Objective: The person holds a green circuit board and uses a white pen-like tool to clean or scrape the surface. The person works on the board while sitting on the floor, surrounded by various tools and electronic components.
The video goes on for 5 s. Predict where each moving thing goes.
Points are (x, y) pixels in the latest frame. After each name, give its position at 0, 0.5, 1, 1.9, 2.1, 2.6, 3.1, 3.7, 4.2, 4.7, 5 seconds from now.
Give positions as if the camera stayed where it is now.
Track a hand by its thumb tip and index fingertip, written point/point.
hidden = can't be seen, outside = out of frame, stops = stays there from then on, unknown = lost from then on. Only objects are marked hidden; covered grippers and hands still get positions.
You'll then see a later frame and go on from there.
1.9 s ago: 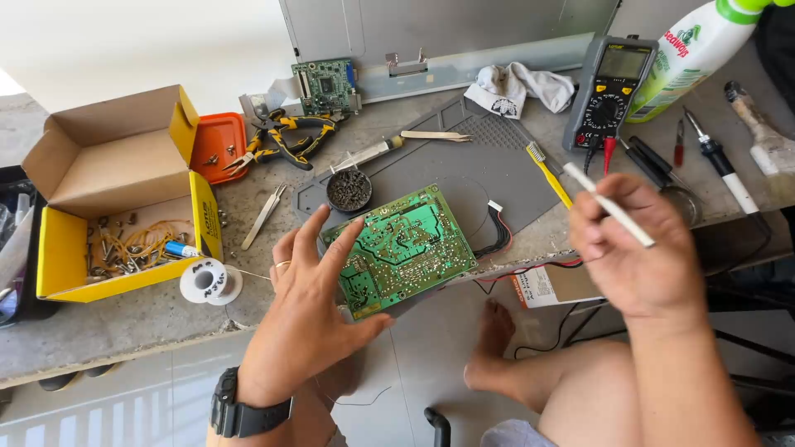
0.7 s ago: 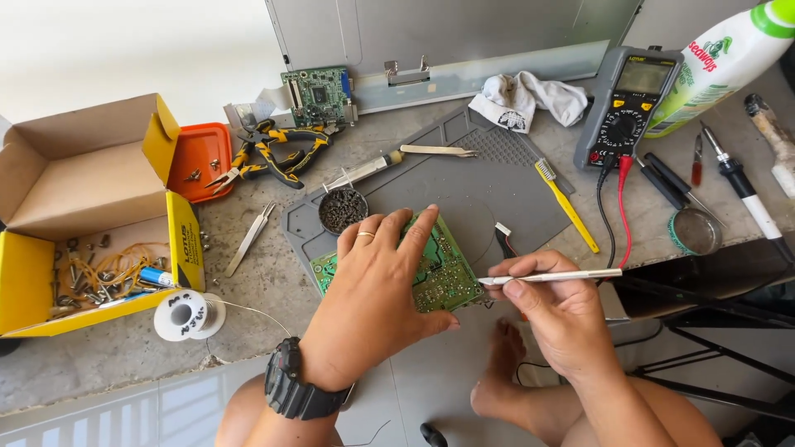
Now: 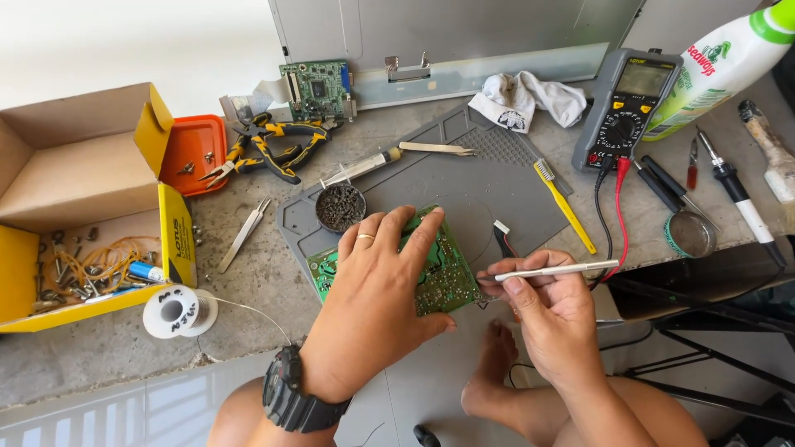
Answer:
white pen-like tool: (554, 271) (558, 285) (557, 292) (545, 298) (544, 299) (544, 302) (549, 296) (550, 296) (551, 294) (551, 297) (544, 319)
left hand: (450, 332)/(438, 213) (453, 341)/(424, 209) (455, 341)/(411, 210) (455, 325)/(402, 209) (455, 319)/(403, 209) (456, 311)/(419, 211) (457, 317)/(423, 217) (455, 319)/(425, 218) (457, 319)/(426, 219) (456, 317)/(422, 217) (457, 312)/(419, 217)
right hand: (511, 280)/(526, 269) (516, 291)/(524, 285) (500, 293)/(505, 284) (490, 293)/(501, 287) (490, 293)/(500, 287) (490, 293)/(499, 289) (494, 292)/(501, 288) (496, 294)/(503, 291) (495, 294)/(503, 290) (497, 294)/(504, 289) (490, 302)/(502, 297)

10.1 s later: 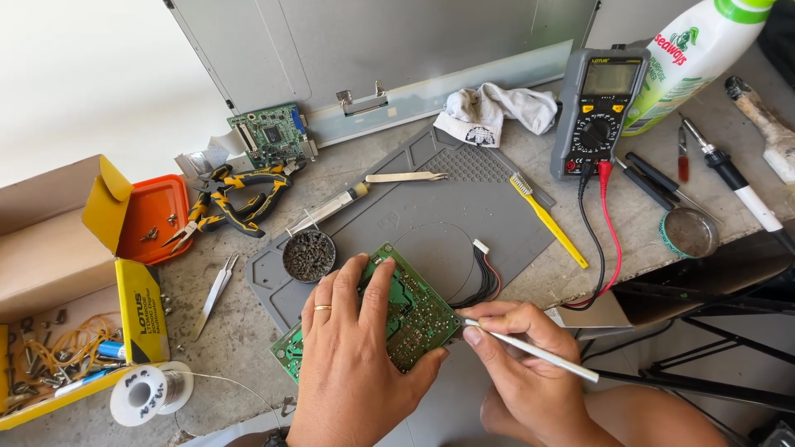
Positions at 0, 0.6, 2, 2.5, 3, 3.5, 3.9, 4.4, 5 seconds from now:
large green circuit board with wires: (366, 323) (369, 323) (361, 356) (370, 347) (383, 339) (395, 332) (392, 330) (398, 329) (402, 325)
white pen-like tool: (530, 349) (539, 342) (587, 387) (528, 411) (534, 417) (549, 398) (556, 400) (566, 404) (584, 398)
left hand: (442, 355)/(390, 264) (439, 366)/(391, 265) (429, 405)/(398, 282) (456, 387)/(372, 269) (476, 376)/(372, 267) (483, 361)/(368, 264) (482, 355)/(361, 260) (488, 353)/(369, 262) (492, 349)/(377, 258)
right hand: (471, 336)/(484, 335) (477, 341)/(489, 338) (505, 381)/(523, 372) (505, 395)/(524, 399) (491, 379)/(516, 399) (501, 365)/(521, 374) (499, 359)/(522, 382) (505, 356)/(523, 378) (509, 352)/(534, 370)

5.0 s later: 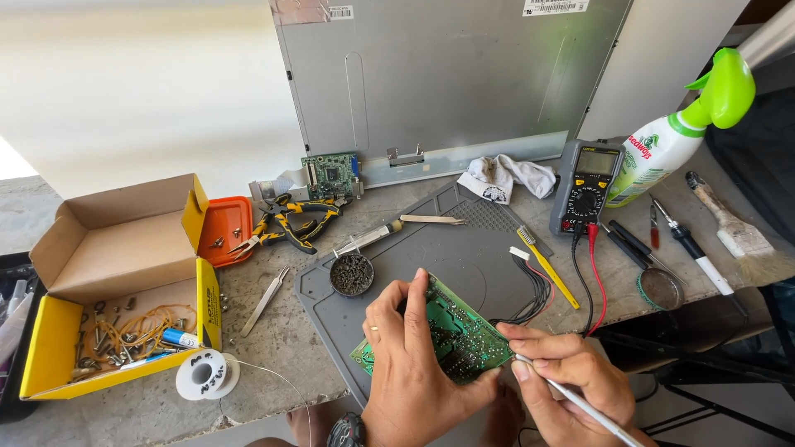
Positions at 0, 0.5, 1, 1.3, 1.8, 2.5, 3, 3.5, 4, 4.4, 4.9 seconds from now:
white pen-like tool: (579, 401) (588, 401) (587, 401) (589, 403) (587, 400) (584, 392) (583, 391) (584, 387) (583, 384) (578, 391) (579, 389)

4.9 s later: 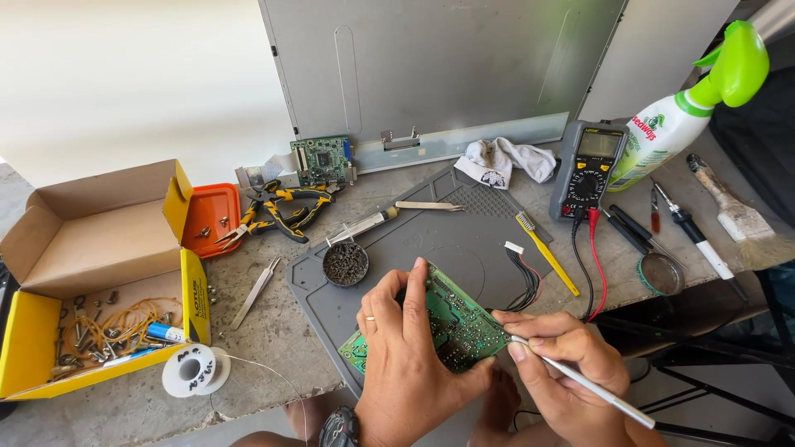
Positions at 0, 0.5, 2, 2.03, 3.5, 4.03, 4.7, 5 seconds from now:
white pen-like tool: (580, 379) (577, 378) (568, 373) (568, 373) (567, 377) (565, 375) stops

